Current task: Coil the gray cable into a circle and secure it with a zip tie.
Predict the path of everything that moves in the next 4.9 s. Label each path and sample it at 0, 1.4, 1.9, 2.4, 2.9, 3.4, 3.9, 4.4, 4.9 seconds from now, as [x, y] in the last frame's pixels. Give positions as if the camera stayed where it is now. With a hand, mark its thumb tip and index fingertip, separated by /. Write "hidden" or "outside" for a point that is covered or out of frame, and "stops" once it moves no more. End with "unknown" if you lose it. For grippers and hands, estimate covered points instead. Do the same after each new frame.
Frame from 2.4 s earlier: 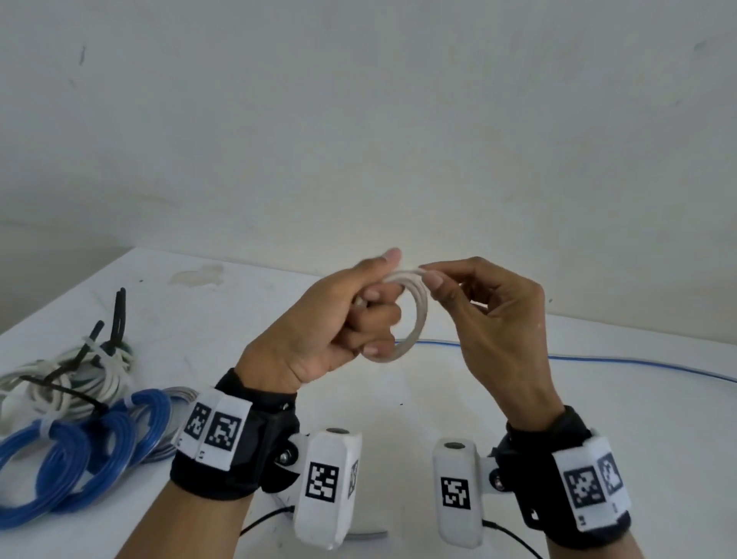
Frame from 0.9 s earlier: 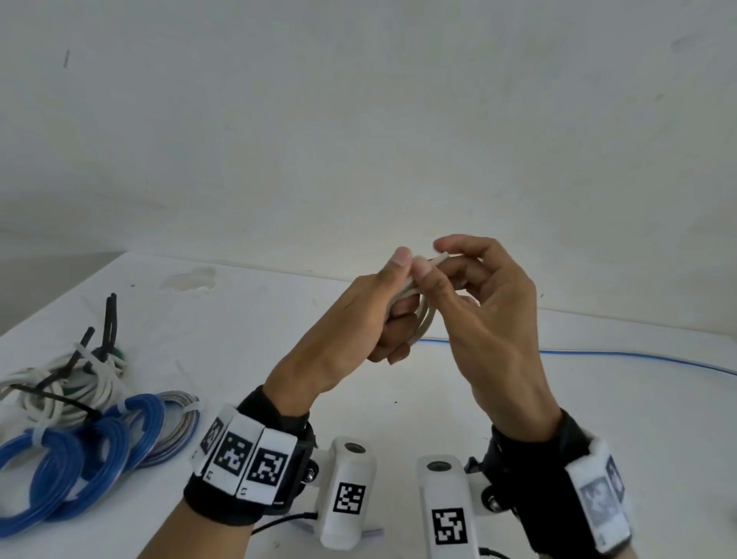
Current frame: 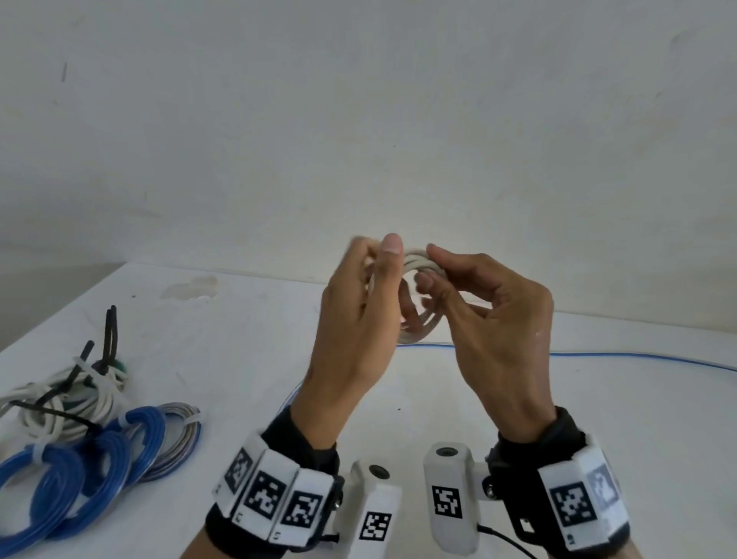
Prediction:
light gray coiled cable: [419, 294] [405, 307] [485, 367] [656, 489] [577, 437] [404, 370] [366, 352] [355, 320] [359, 323]
black zip tie: hidden hidden outside outside outside [414, 374] [369, 336] [353, 330] [366, 336]
left hand: [386, 239]/[402, 275] [387, 251]/[398, 250] [501, 289]/[499, 332] [673, 426]/[670, 453] [575, 379]/[566, 397] [406, 320]/[402, 332] [362, 302]/[365, 307] [350, 273]/[369, 282] [357, 275]/[377, 285]
right hand: [428, 273]/[433, 250] [425, 288]/[431, 270] [513, 331]/[517, 321] [717, 461]/[733, 490] [693, 459]/[708, 473] [422, 374]/[416, 376] [383, 341]/[388, 342] [381, 298]/[374, 309] [387, 295]/[381, 316]

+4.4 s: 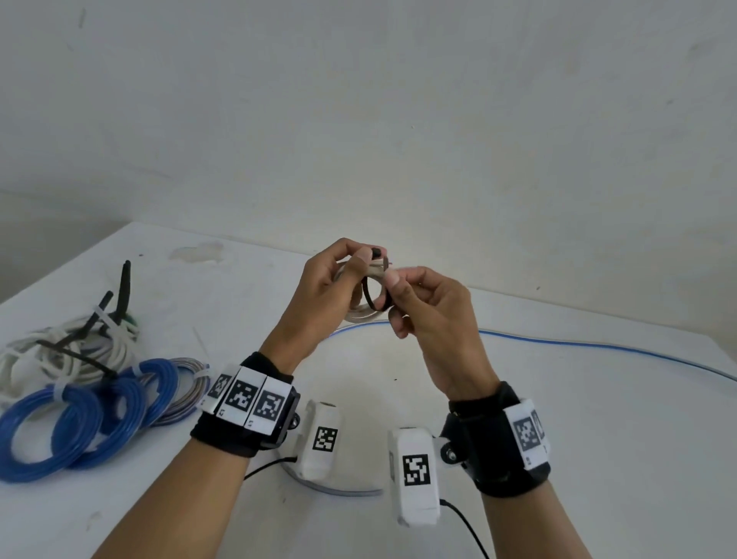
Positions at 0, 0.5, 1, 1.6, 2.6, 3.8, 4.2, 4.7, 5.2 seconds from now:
light gray coiled cable: [364, 294] [367, 297] [372, 295] [399, 322] [414, 339] [277, 331] [108, 383] [126, 395] [105, 422]
black zip tie: [370, 299] [380, 305] [388, 306] [417, 294] [454, 260] [285, 257] [76, 322] [110, 339] [65, 313]
left hand: [363, 248]/[379, 259] [370, 251]/[387, 262] [382, 261]/[389, 278] [411, 281]/[416, 303] [433, 288]/[427, 316] [258, 330]/[264, 323] [5, 418]/[49, 406] [45, 427]/[43, 410] [90, 366]/[68, 383]
right hand: [392, 274]/[383, 284] [397, 272]/[390, 291] [404, 264]/[403, 269] [427, 249]/[424, 257] [447, 255]/[432, 269] [250, 244]/[282, 281] [55, 375]/[112, 366] [102, 395]/[121, 395] [188, 381]/[202, 398]

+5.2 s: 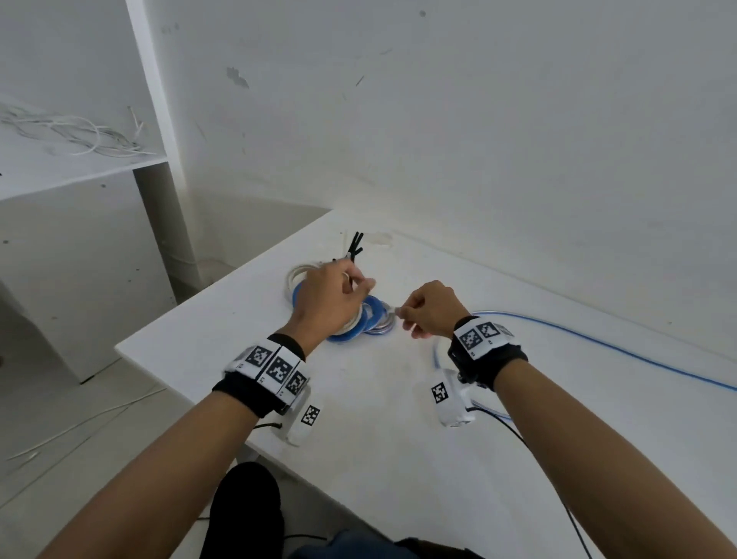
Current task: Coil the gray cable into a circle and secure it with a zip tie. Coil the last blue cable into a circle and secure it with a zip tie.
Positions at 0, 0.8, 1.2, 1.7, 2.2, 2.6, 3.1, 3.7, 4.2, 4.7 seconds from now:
light gray coiled cable: [349, 324] [336, 312] stops
black zip tie: [354, 254] [347, 276] stops
translucent blue cable: [576, 334] [624, 344] [631, 361] [592, 282] [551, 217] [545, 270] [539, 282] [548, 275] [555, 279] [549, 277]
left hand: [377, 282]/[366, 288] [495, 307]/[491, 323] [482, 269]/[465, 291] [471, 276]/[466, 302] [487, 253]/[494, 269] [563, 263]/[556, 280] [546, 282]/[549, 284] [540, 268]/[553, 265] [556, 273]/[563, 269] [546, 252]/[550, 246]
right hand: [402, 311]/[409, 324] [524, 342]/[524, 325] [562, 347]/[566, 350] [540, 300]/[525, 275] [561, 291]/[570, 280] [591, 282]/[587, 262] [581, 288]/[577, 279] [595, 285]/[591, 286] [594, 273]/[584, 274] [555, 280]/[581, 259]

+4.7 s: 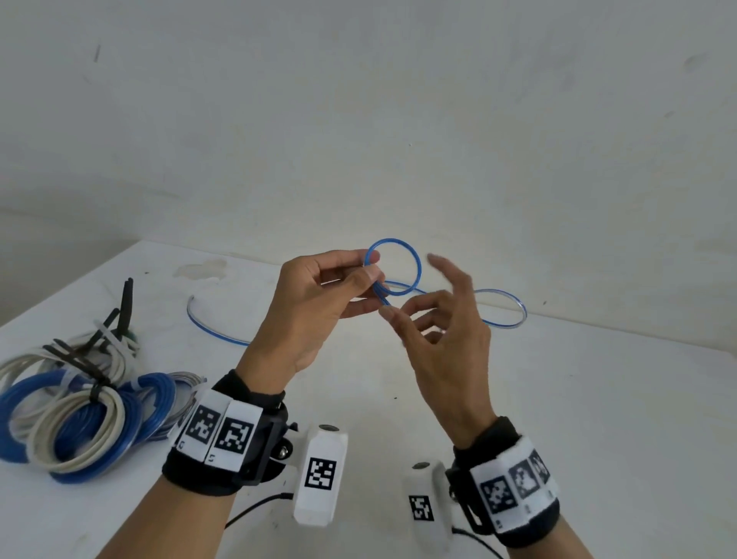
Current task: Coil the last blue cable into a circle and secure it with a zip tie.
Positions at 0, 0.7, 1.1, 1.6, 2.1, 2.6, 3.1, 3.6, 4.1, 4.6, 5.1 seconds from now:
translucent blue cable: [403, 288] [403, 291] [412, 339] [390, 312] [385, 328] [370, 309] [376, 325] [368, 304] [382, 288] [384, 348] [369, 286]
left hand: [370, 268]/[376, 258] [369, 262]/[375, 267] [410, 315]/[413, 311] [370, 270]/[373, 269] [375, 262]/[393, 282] [350, 241]/[341, 282] [369, 268]/[381, 310] [362, 243]/[362, 286] [353, 238]/[369, 274] [391, 287]/[388, 331] [347, 239]/[357, 271]
right hand: [389, 306]/[417, 269] [412, 296]/[410, 280] [429, 307]/[420, 300] [436, 287]/[429, 271] [405, 301]/[397, 285] [399, 297]/[404, 292] [403, 306]/[398, 296] [404, 293]/[405, 282] [403, 294]/[412, 292] [407, 314]/[398, 310] [395, 298]/[399, 269]

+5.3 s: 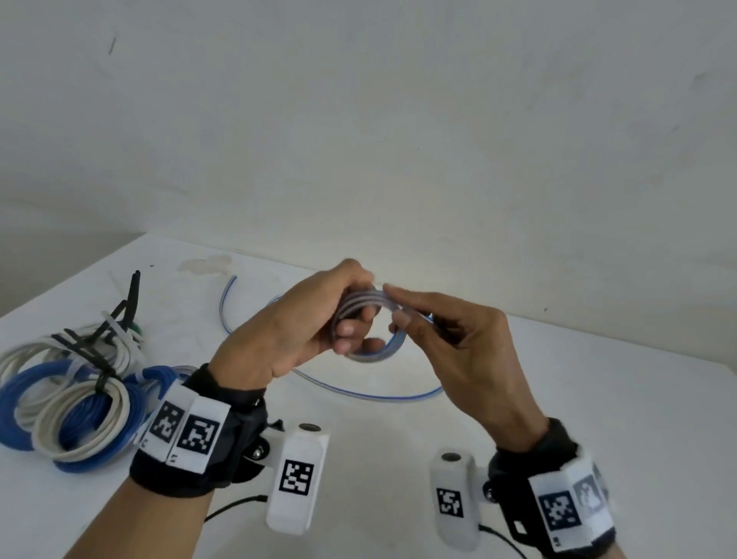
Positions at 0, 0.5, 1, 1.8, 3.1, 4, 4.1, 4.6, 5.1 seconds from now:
translucent blue cable: [372, 328] [393, 325] [401, 312] [413, 287] [386, 271] [363, 358] [360, 356] [375, 293] [390, 310]
left hand: [372, 277]/[369, 317] [392, 300]/[401, 311] [384, 302]/[396, 290] [391, 290]/[394, 274] [367, 262]/[375, 260] [384, 288]/[366, 351] [383, 285]/[365, 338] [359, 237]/[372, 286] [373, 290]/[381, 286]
right hand: [401, 315]/[391, 288] [421, 306]/[411, 283] [434, 289]/[430, 265] [438, 288]/[447, 276] [418, 297]/[426, 287] [392, 330]/[381, 318] [392, 322]/[381, 309] [408, 302]/[410, 279] [428, 290]/[420, 276]

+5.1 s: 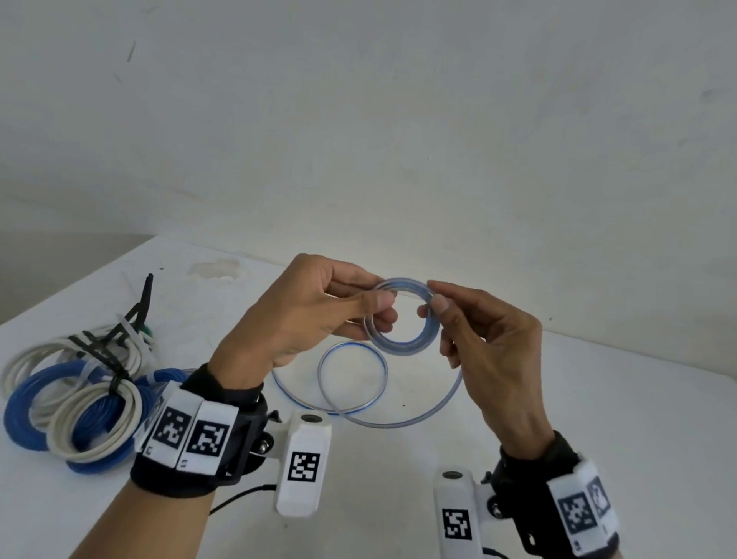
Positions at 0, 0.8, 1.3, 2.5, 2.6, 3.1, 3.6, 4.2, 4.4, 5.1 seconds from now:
translucent blue cable: [402, 318] [392, 347] [389, 298] [395, 352] [397, 346] [403, 302] [410, 285] [409, 337] [398, 291] [391, 373]
left hand: [386, 298]/[393, 294] [407, 275]/[399, 336] [371, 254]/[379, 292] [404, 293]/[396, 338] [401, 284]/[396, 325] [389, 263]/[396, 294] [384, 267]/[389, 271] [395, 316]/[396, 316] [373, 272]/[377, 273] [388, 353]/[391, 346]
right hand: [440, 299]/[433, 285] [414, 323]/[400, 299] [421, 308]/[424, 278] [419, 337]/[410, 309] [426, 326]/[417, 299] [434, 305]/[437, 274] [440, 299]/[448, 267] [443, 313]/[432, 292] [443, 298]/[439, 274] [412, 347]/[396, 327]

